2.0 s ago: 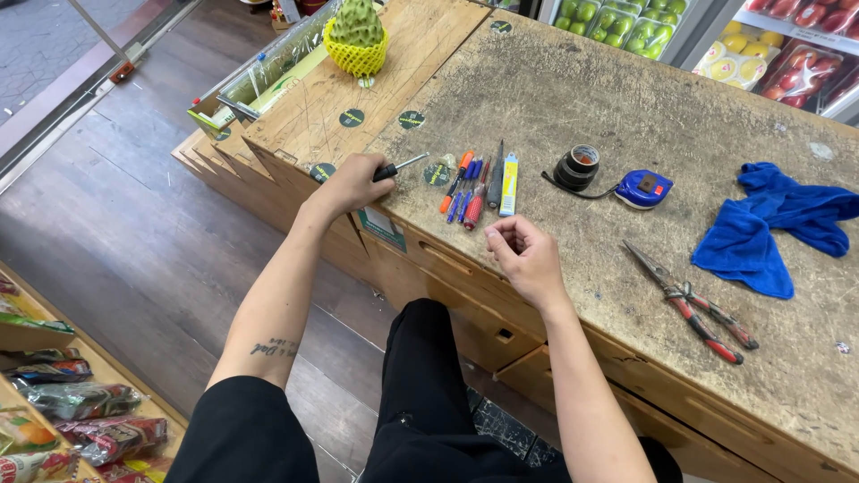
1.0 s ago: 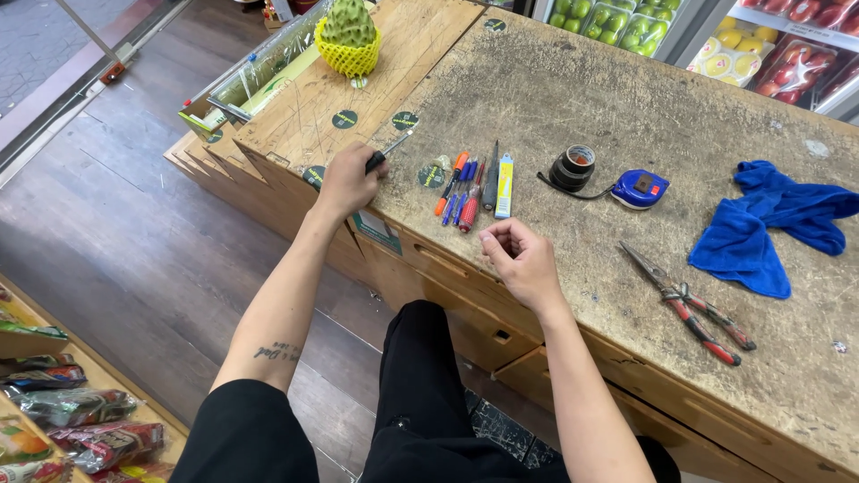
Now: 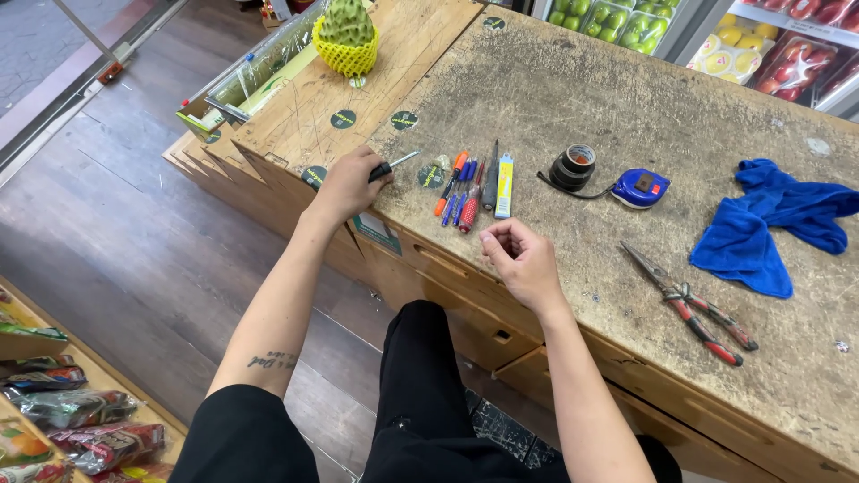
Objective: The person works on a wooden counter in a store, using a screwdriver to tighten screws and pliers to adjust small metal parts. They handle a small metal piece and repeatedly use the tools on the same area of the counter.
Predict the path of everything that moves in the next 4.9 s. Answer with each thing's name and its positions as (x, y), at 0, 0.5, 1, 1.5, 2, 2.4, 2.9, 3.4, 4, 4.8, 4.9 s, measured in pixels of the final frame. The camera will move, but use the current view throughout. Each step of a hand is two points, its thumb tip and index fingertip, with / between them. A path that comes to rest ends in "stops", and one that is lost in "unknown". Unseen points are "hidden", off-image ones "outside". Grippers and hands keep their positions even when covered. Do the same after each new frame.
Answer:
black-handled screwdriver: (387, 168) (378, 142) (444, 148) (443, 160) (437, 174) (505, 202) (643, 252) (603, 221) stops
left hand: (387, 180)/(383, 172) (381, 160)/(380, 162) (446, 157)/(440, 147) (444, 172)/(441, 165) (441, 181)/(437, 178) (522, 209)/(528, 212) (669, 287)/(639, 287) (631, 227)/(624, 237) (630, 228)/(631, 230) (612, 231)/(610, 220) (614, 232)/(612, 221)
right hand: (484, 235)/(480, 237) (486, 238)/(482, 240) (486, 236)/(484, 236) (487, 234)/(485, 237) (489, 233)/(486, 234) (525, 239)/(548, 206) (654, 281)/(653, 274) (660, 228)/(674, 205) (713, 242)/(709, 233) (683, 307)/(700, 291) (685, 307)/(702, 291)

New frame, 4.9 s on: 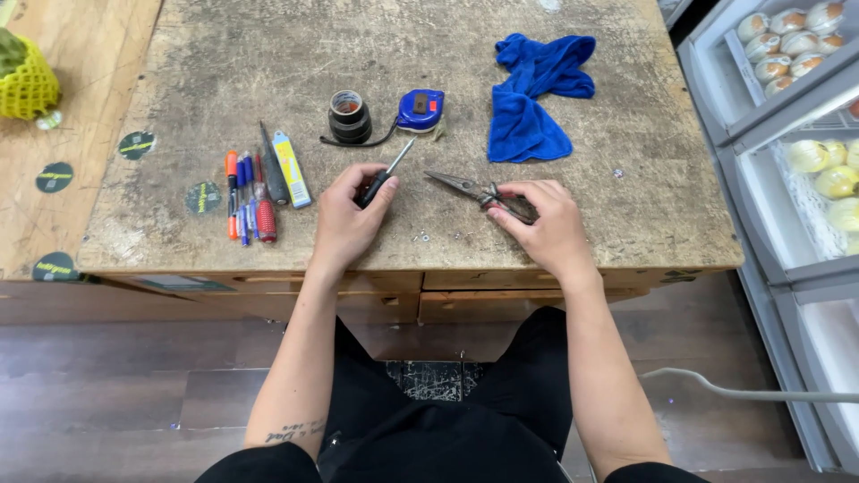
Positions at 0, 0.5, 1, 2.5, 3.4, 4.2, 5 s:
black-handled screwdriver: (384, 177) (390, 178) (480, 223) (655, 238) (654, 245) (646, 270) (635, 284)
left hand: (397, 179)/(391, 167) (403, 183)/(399, 170) (474, 215)/(487, 207) (466, 205)/(459, 213) stops
right hand: (493, 213)/(497, 192) (498, 211)/(505, 190) (494, 261)/(507, 209) (641, 239)/(630, 226) (638, 249)/(633, 233) (635, 264)/(625, 246) (623, 279)/(615, 260)

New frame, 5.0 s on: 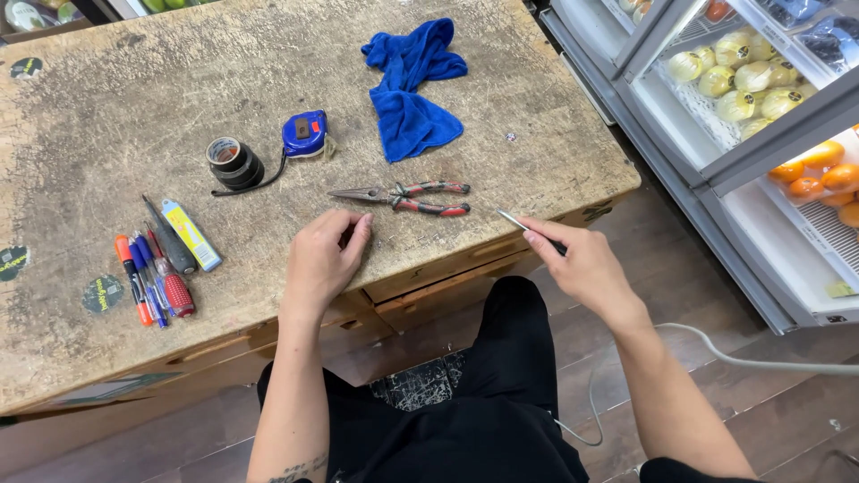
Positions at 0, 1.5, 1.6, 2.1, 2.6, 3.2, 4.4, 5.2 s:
black-handled screwdriver: (540, 237) (557, 234) (557, 243) (549, 242) (523, 256) (531, 258) (541, 223) (542, 219)
left hand: (372, 219)/(367, 230) (371, 218)/(366, 229) (371, 219)/(366, 229) (371, 219)/(366, 231) (372, 219)/(366, 229) (370, 219)/(365, 230) (502, 244)/(481, 198) (510, 235)/(471, 181)
right hand: (527, 237)/(517, 221) (541, 235)/(529, 219) (544, 247)/(531, 231) (535, 248)/(523, 233) (518, 268)/(513, 247) (522, 263)/(514, 245) (539, 237)/(526, 219) (533, 235)/(526, 221)

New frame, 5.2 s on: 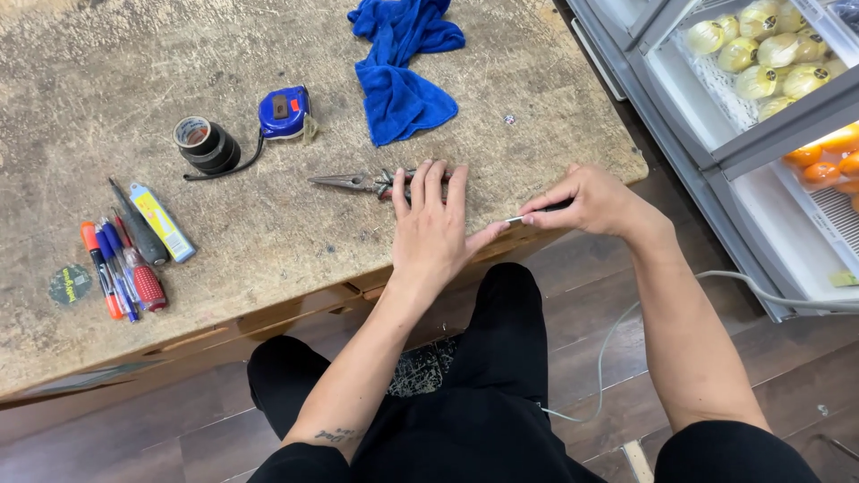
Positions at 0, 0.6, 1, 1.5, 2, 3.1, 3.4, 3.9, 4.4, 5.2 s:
black-handled screwdriver: (538, 212) (529, 222) (520, 222) (517, 221) (515, 219) (466, 254) (414, 258) (337, 246) (208, 216) (222, 242)
red and black needle-nose pliers: (384, 184) (384, 184) (384, 184) (384, 184) (384, 184) (384, 184) (384, 184) (384, 184) (384, 189) (493, 265)
left hand: (502, 229)/(462, 170) (488, 246)/(455, 182) (476, 240)/(453, 187) (484, 234)/(453, 183) (490, 228)/(453, 175) (425, 245)/(414, 232) (358, 239)/(365, 234) (322, 225)/(330, 221) (230, 224)/(208, 221) (375, 217)/(377, 213)
right hand: (528, 229)/(521, 214) (513, 237)/(506, 219) (507, 235)/(497, 217) (505, 232)/(497, 214) (505, 229)/(497, 214) (455, 265)/(454, 244) (411, 276)/(399, 256) (335, 286)/(323, 232) (389, 210)/(397, 198) (492, 293)/(517, 299)

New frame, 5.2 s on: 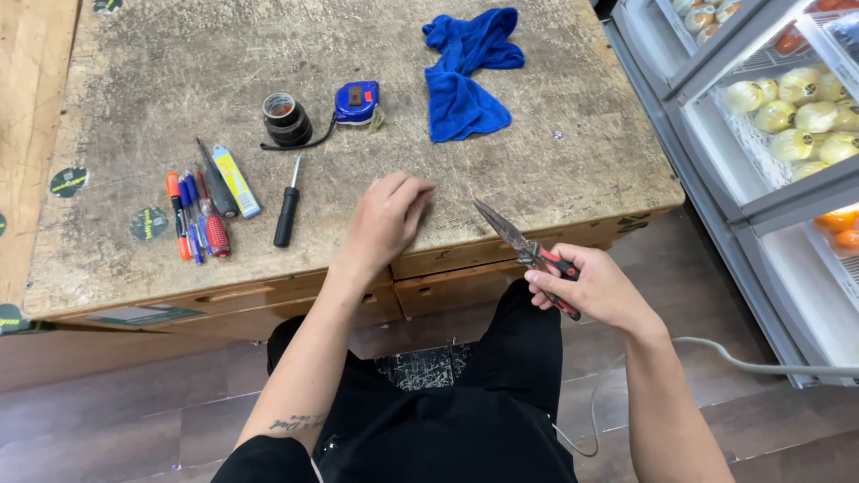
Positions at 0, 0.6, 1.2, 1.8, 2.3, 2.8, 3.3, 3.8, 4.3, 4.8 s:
red and black needle-nose pliers: (532, 255) (531, 296) stops
right hand: (531, 275)/(554, 284) (524, 315)/(556, 325) (522, 301)/(552, 318) (529, 308)/(558, 326) (525, 302)/(554, 319) (529, 305)/(555, 320) (527, 307)/(554, 324) (522, 302)/(549, 319) (526, 306)/(551, 321) (529, 304)/(555, 321)

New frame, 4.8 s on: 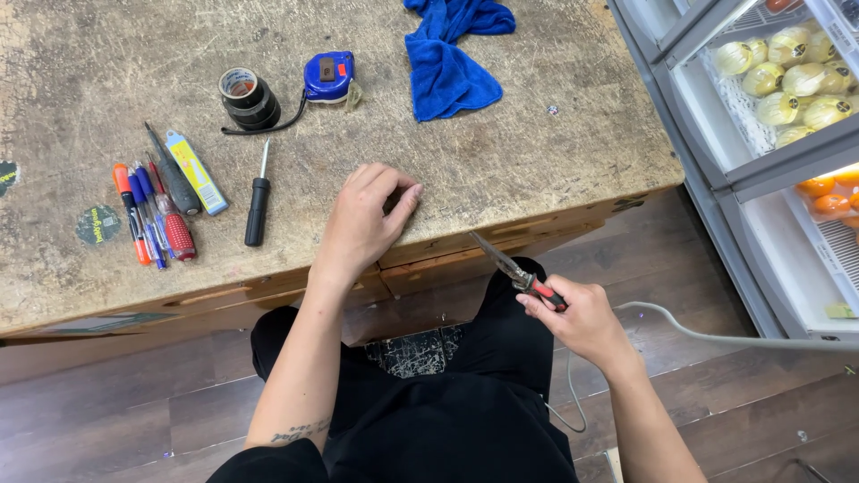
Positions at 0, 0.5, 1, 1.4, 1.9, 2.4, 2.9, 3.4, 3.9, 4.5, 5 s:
red and black needle-nose pliers: (526, 280) (526, 277) (523, 277) (522, 278) (520, 283) (523, 284) (555, 285) (520, 284) stops
right hand: (525, 297)/(553, 315) (529, 297)/(557, 313) (526, 295)/(554, 312) (522, 300)/(551, 314) (522, 303)/(549, 316) (526, 303)/(553, 319) (549, 305)/(579, 320) (520, 301)/(551, 320) (521, 299)/(547, 315) (514, 304)/(519, 311) (519, 305)/(527, 315)

